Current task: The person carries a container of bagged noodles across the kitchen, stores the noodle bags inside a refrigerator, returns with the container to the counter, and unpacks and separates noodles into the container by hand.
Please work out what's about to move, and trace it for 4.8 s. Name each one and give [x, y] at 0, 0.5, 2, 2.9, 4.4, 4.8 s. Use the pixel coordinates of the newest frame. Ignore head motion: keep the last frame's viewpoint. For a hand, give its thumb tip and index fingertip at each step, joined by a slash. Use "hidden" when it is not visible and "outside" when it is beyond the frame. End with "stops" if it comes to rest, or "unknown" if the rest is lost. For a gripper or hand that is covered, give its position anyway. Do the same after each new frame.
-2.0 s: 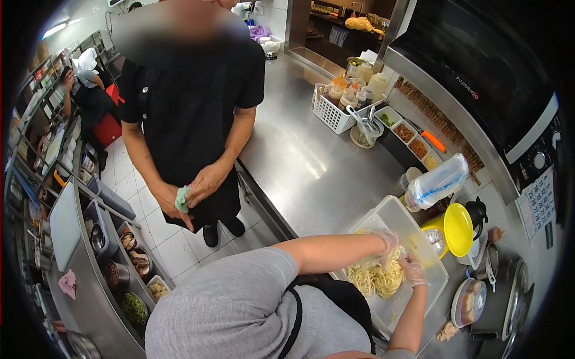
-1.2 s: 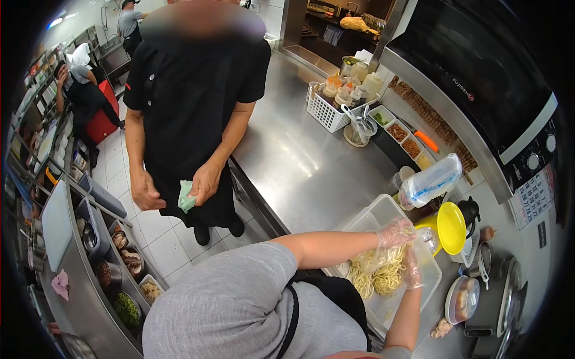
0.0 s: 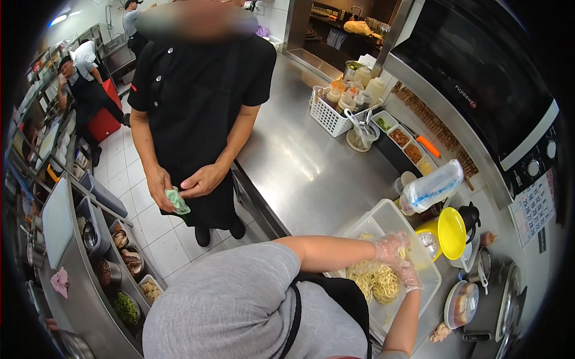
left hand: [401, 264]/[407, 244] [398, 257]/[405, 246] [396, 257]/[404, 245] [395, 259]/[392, 244] [397, 261]/[404, 245] [383, 271]/[399, 244]

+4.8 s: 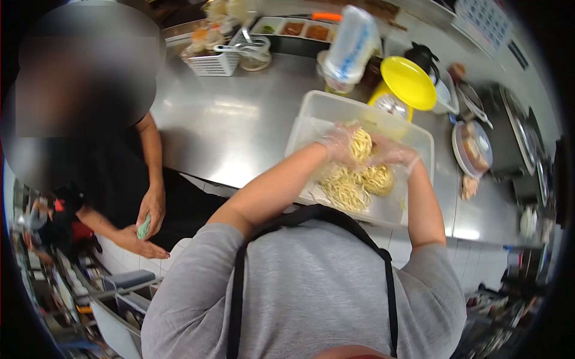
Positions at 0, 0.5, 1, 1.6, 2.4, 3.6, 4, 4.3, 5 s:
yellow noodles: [357, 171] [365, 156] [364, 157] [364, 162] [366, 162] [361, 161] [361, 166] [375, 149] [367, 173]
left hand: [357, 164]/[356, 127] [374, 123]/[371, 108] [371, 130]/[366, 114] [373, 140]/[367, 114] [373, 145]/[364, 107] [347, 167]/[358, 124] [355, 158]/[362, 131] [353, 145]/[372, 113] [344, 175]/[348, 146]
right hand: [366, 163]/[359, 141] [378, 136]/[372, 122] [377, 137]/[370, 122] [380, 141]/[377, 124] [377, 137]/[372, 122] [375, 169]/[376, 133] [382, 171]/[375, 148] [396, 166]/[392, 141] [407, 114]/[413, 101]

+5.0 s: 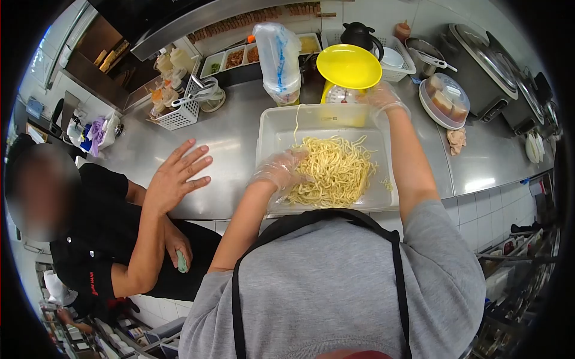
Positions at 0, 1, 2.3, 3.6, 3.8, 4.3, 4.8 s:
yellow noodles: [332, 171] [331, 170] [344, 174] [332, 161] [328, 162] [353, 150] [329, 157]
left hand: [309, 180]/[306, 152] [309, 181]/[305, 154] [316, 177]/[322, 148] [307, 198]/[321, 158] [312, 195]/[320, 166] [326, 134]/[326, 104] [323, 143]/[321, 127]
right hand: [358, 97]/[361, 81] [372, 94]/[374, 80] [374, 156]/[365, 136] [347, 189]/[331, 155] [344, 179]/[333, 163] [369, 129]/[365, 111] [331, 153]/[330, 137]

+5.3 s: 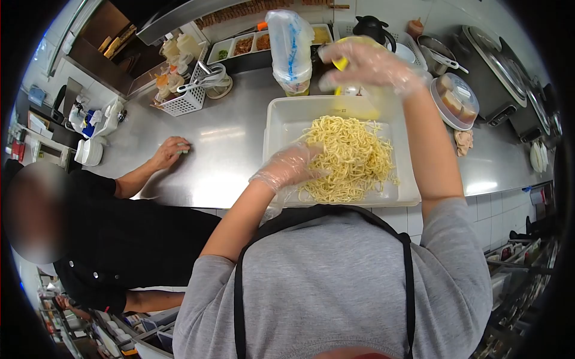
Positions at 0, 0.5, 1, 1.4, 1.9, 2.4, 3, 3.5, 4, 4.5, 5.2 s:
yellow noodles: [348, 158] [348, 158] [348, 158] [348, 158] [348, 158] [333, 153] [330, 158] [327, 158] [349, 110] [322, 155] [327, 145]
small clear plastic bag: hidden [298, 37] [268, 30] [316, 137] [329, 114] [301, 99] [306, 104] [306, 103] [314, 109] [318, 125] [326, 105]
left hand: [321, 178]/[320, 150] [309, 170]/[309, 146] [309, 149]/[303, 121] [307, 125]/[292, 89] [311, 126]/[312, 117] [272, 118]/[270, 97] [284, 120]/[279, 107] [281, 118]/[278, 108] [285, 125]/[288, 115] [321, 160]/[323, 142] [329, 146]/[352, 119]
right hand: [332, 81]/[326, 56] [307, 30]/[306, 24] [327, 58]/[314, 40] [353, 140]/[352, 124] [361, 101]/[368, 97] [330, 185]/[314, 168] [365, 165]/[353, 145] [357, 154]/[338, 137] [376, 97]/[379, 66] [333, 172]/[317, 162] [344, 104]/[336, 106]

